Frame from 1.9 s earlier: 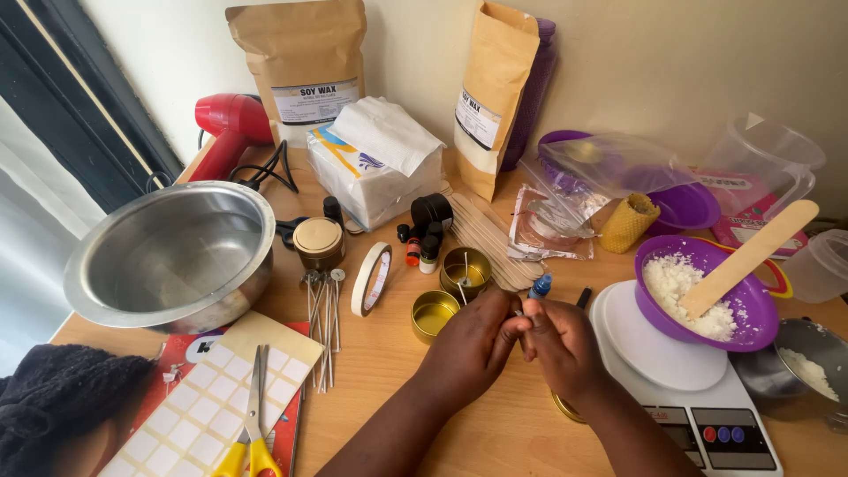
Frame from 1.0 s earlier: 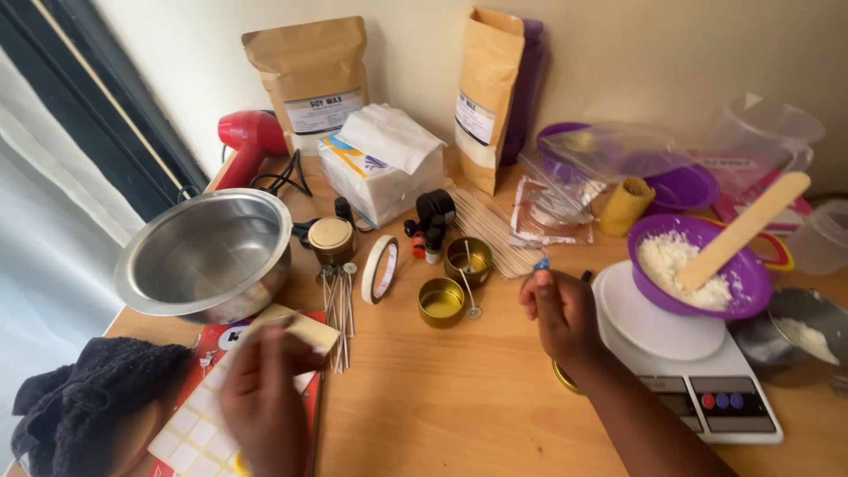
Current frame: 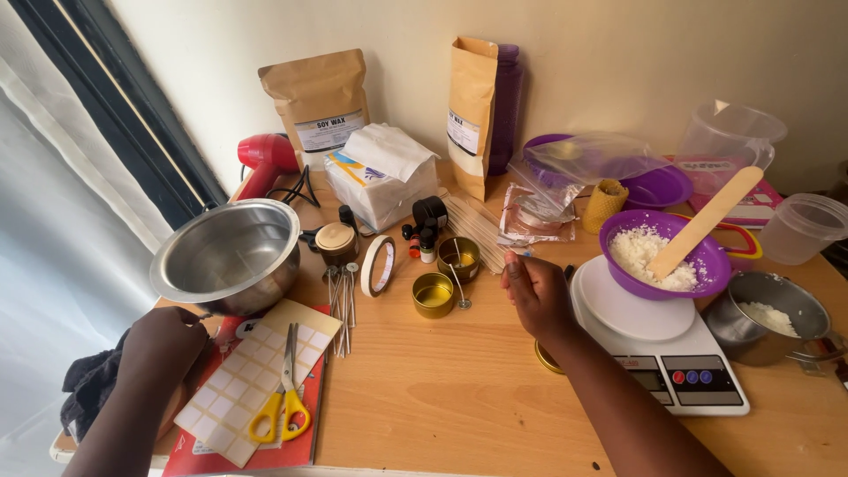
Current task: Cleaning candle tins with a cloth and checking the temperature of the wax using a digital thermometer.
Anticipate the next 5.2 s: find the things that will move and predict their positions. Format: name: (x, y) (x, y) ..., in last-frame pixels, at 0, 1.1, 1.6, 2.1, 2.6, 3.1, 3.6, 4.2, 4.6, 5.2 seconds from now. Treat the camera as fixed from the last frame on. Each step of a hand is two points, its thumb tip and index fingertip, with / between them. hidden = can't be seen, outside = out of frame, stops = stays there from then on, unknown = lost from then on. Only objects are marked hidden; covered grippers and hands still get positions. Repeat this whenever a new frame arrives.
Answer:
candle wick with metal tab: (458, 286) (458, 286) (458, 286) (455, 287) (459, 287) (455, 275) (465, 265) stops
clear plastic bag with blue writing: (583, 168) (583, 168) (583, 168) (583, 168) (583, 168) (583, 168) (583, 168) (572, 155) (582, 158) (531, 133)
left hand: (186, 334)/(199, 325) (219, 338)/(206, 346) (434, 330)/(413, 303) (431, 301)/(420, 290) (422, 297)/(416, 289) (416, 301)/(412, 282) (474, 258)/(473, 252) (511, 256)/(515, 256) (557, 186)/(558, 199) (484, 126)/(529, 154)
right hand: (511, 258)/(507, 291) (507, 258)/(506, 291) (479, 272)/(497, 292) (462, 308)/(455, 299) (457, 313)/(444, 301) (451, 314)/(440, 295) (476, 272)/(471, 270) (569, 184)/(583, 191) (575, 176)/(573, 173) (571, 146)/(561, 135)

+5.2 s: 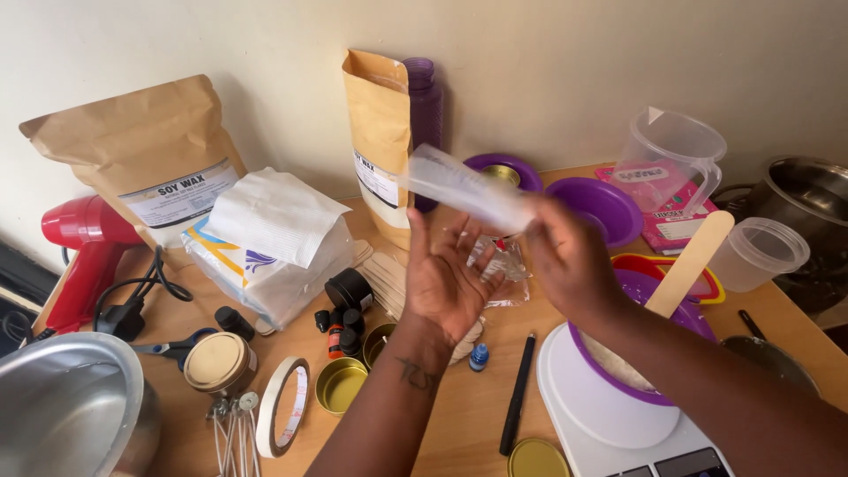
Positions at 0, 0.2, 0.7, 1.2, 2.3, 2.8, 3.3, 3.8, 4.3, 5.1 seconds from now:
clear plastic bag with blue writing: (466, 192) (485, 198) (427, 231) (426, 296) stops
purple plastic bowl: (501, 178) (501, 178) (501, 178) (501, 178) (508, 173) (539, 173) (494, 317) outside outside outside
gold tin filled with white wax: (500, 182) (500, 182) (500, 182) (500, 182) (507, 174) (534, 170) (488, 311) outside outside outside
gold tin lid: (501, 174) (501, 174) (501, 174) (501, 174) (503, 164) (532, 163) (483, 328) outside outside outside
left hand: (404, 204)/(466, 214) (468, 216)/(494, 222) (452, 237)/(402, 268) (488, 372)/(450, 335) (464, 428)/(450, 397) (412, 415)/(407, 392) (331, 466)/(371, 398) outside/(371, 440) outside outside
right hand: (527, 224)/(510, 206) (532, 222)/(512, 229) (458, 297)/(435, 280) (485, 188)/(480, 199) (517, 194)/(513, 185) (556, 198)/(550, 191) (556, 351)/(548, 350) outside outside outside

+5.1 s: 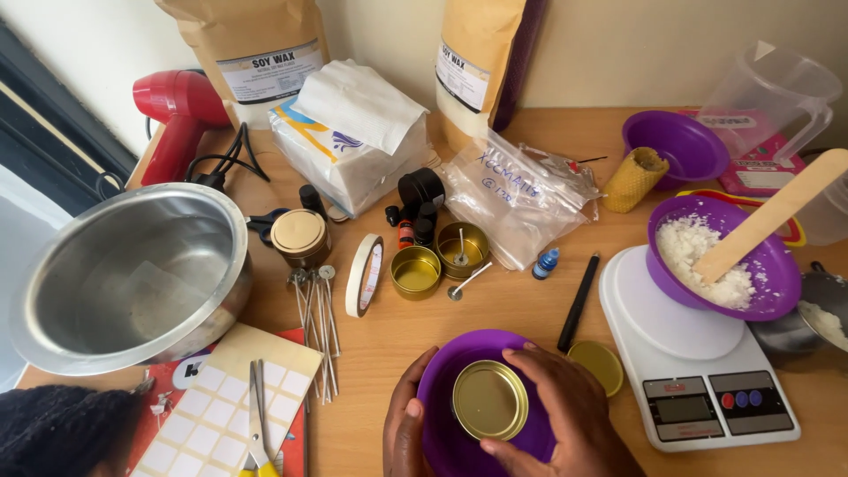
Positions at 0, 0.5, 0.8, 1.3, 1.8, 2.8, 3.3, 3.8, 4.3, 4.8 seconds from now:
gold tin lid: (490, 399) (491, 395) (550, 360) (585, 380) (602, 400) (610, 422) (485, 431) (370, 439) (379, 421) (394, 406)
left hand: (419, 401)/(437, 352) (416, 400)/(438, 353) (414, 398)/(435, 350) (446, 419)/(431, 365) (500, 456)/(484, 394) (433, 437)/(417, 395) unknown
right hand: (487, 445)/(510, 357) (484, 450)/(505, 353) (553, 408)/(579, 311) (579, 429)/(612, 337) (590, 442)/(623, 361) (603, 474)/(622, 373) outside/(509, 458) (573, 466)/(582, 395) (558, 446)/(568, 379) (567, 450)/(573, 379)

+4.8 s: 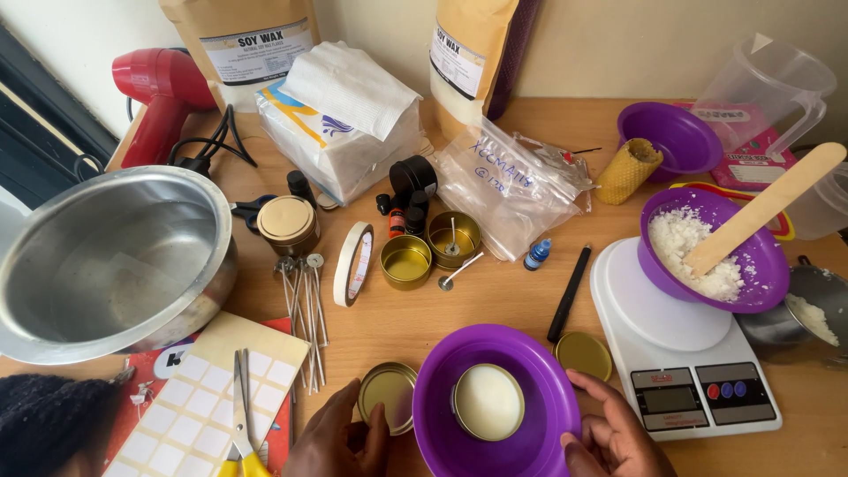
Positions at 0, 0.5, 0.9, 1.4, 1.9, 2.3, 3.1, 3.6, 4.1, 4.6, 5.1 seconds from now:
purple plastic bowl: (497, 404) (499, 405) (494, 404) (491, 380) (485, 348) (495, 337) stops
gold tin filled with white wax: (488, 403) (491, 404) (491, 404) (488, 370) (482, 336) (486, 327) (485, 322) (485, 322) (485, 322) (488, 325) (495, 314)
gold tin lid: (390, 397) (390, 397) (390, 397) (390, 397) (390, 397) (392, 396) (395, 394) (383, 321) (382, 333) stops
left hand: (379, 409)/(361, 384) (383, 425)/(385, 397) (452, 432)/(430, 372) (504, 476)/(429, 341) (504, 430)/(419, 310) (503, 420)/(429, 291) (409, 431)/(409, 410) (376, 338)/(390, 344) (388, 251)/(426, 268) (386, 263)/(444, 282) (401, 263)/(448, 286)
right hand: (562, 443)/(569, 372) (531, 427)/(551, 365) (472, 442)/(522, 356) (477, 413)/(512, 328) (490, 356)/(515, 299) (523, 326)/(527, 290) (538, 277)/(527, 264) (551, 269)/(537, 265) (500, 348)/(503, 282) (496, 368)/(492, 282) (500, 357)/(504, 287)

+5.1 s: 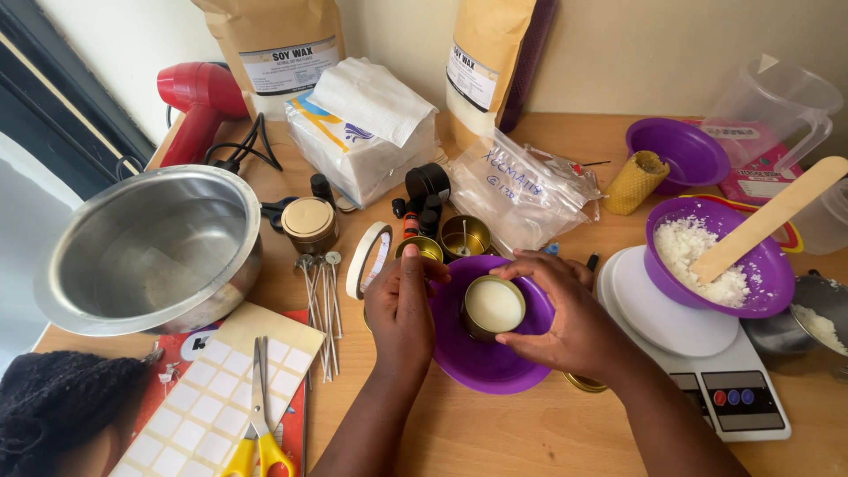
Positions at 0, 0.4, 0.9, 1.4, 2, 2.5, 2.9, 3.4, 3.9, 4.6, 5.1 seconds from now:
gold tin filled with white wax: (494, 306) (506, 292) (514, 286) (507, 296) (506, 300) (507, 298) (504, 291) (508, 286) (503, 284) (506, 288) (520, 284)
left hand: (406, 248)/(449, 273) (467, 298)/(472, 255) (507, 334)/(482, 251) (505, 325)/(494, 260) (498, 318)/(495, 263) (498, 321)/(494, 261) (513, 320)/(488, 254) (524, 336)/(490, 251) (520, 324)/(493, 265) (517, 318)/(489, 269) (522, 338)/(488, 261)
right hand: (498, 346)/(503, 279) (507, 333)/(522, 269) (513, 328)/(537, 261) (505, 333)/(529, 274) (505, 330)/(532, 298) (504, 335)/(540, 282) (513, 334)/(549, 251) (523, 332)/(555, 245) (524, 333)/(548, 249) (525, 332)/(533, 243) (522, 337)/(559, 245)

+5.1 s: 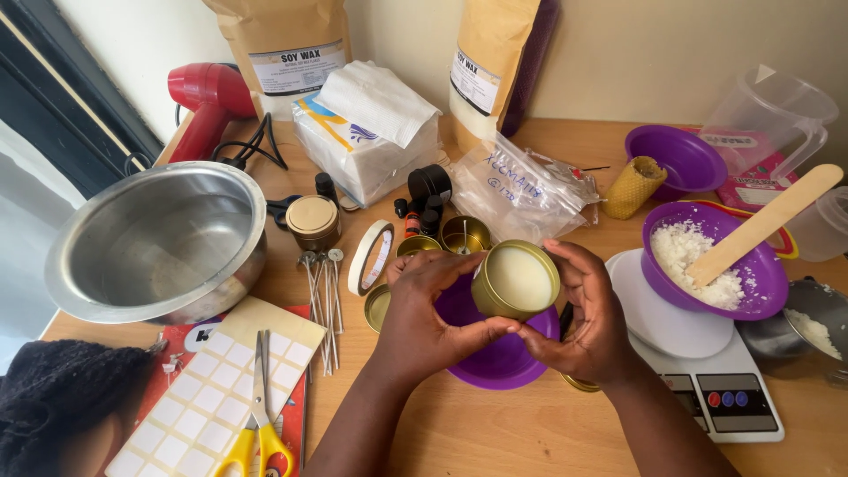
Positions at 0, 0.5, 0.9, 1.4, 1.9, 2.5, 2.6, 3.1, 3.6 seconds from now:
purple plastic bowl: (497, 325) (497, 325) (497, 325) (497, 325) (497, 325) (494, 322) (493, 320) (492, 311) (501, 290)
gold tin filled with white wax: (515, 280) (510, 290) (507, 291) (511, 280) (473, 269) (501, 286) (508, 306) (441, 380) (477, 400)
left hand: (516, 331)/(485, 256) (499, 323)/(492, 246) (494, 313)/(490, 247) (516, 328)/(485, 255) (478, 295)/(459, 286) (508, 327)/(474, 252) (519, 348)/(479, 275) (460, 427)/(434, 344) (445, 414)/(464, 370)
right hand: (517, 332)/(554, 242) (505, 320)/(541, 249) (504, 310)/(538, 250) (517, 328)/(551, 245) (537, 268)/(531, 246) (510, 299)/(501, 272) (514, 298)/(500, 277) (527, 288)/(512, 273) (541, 277)/(528, 254)

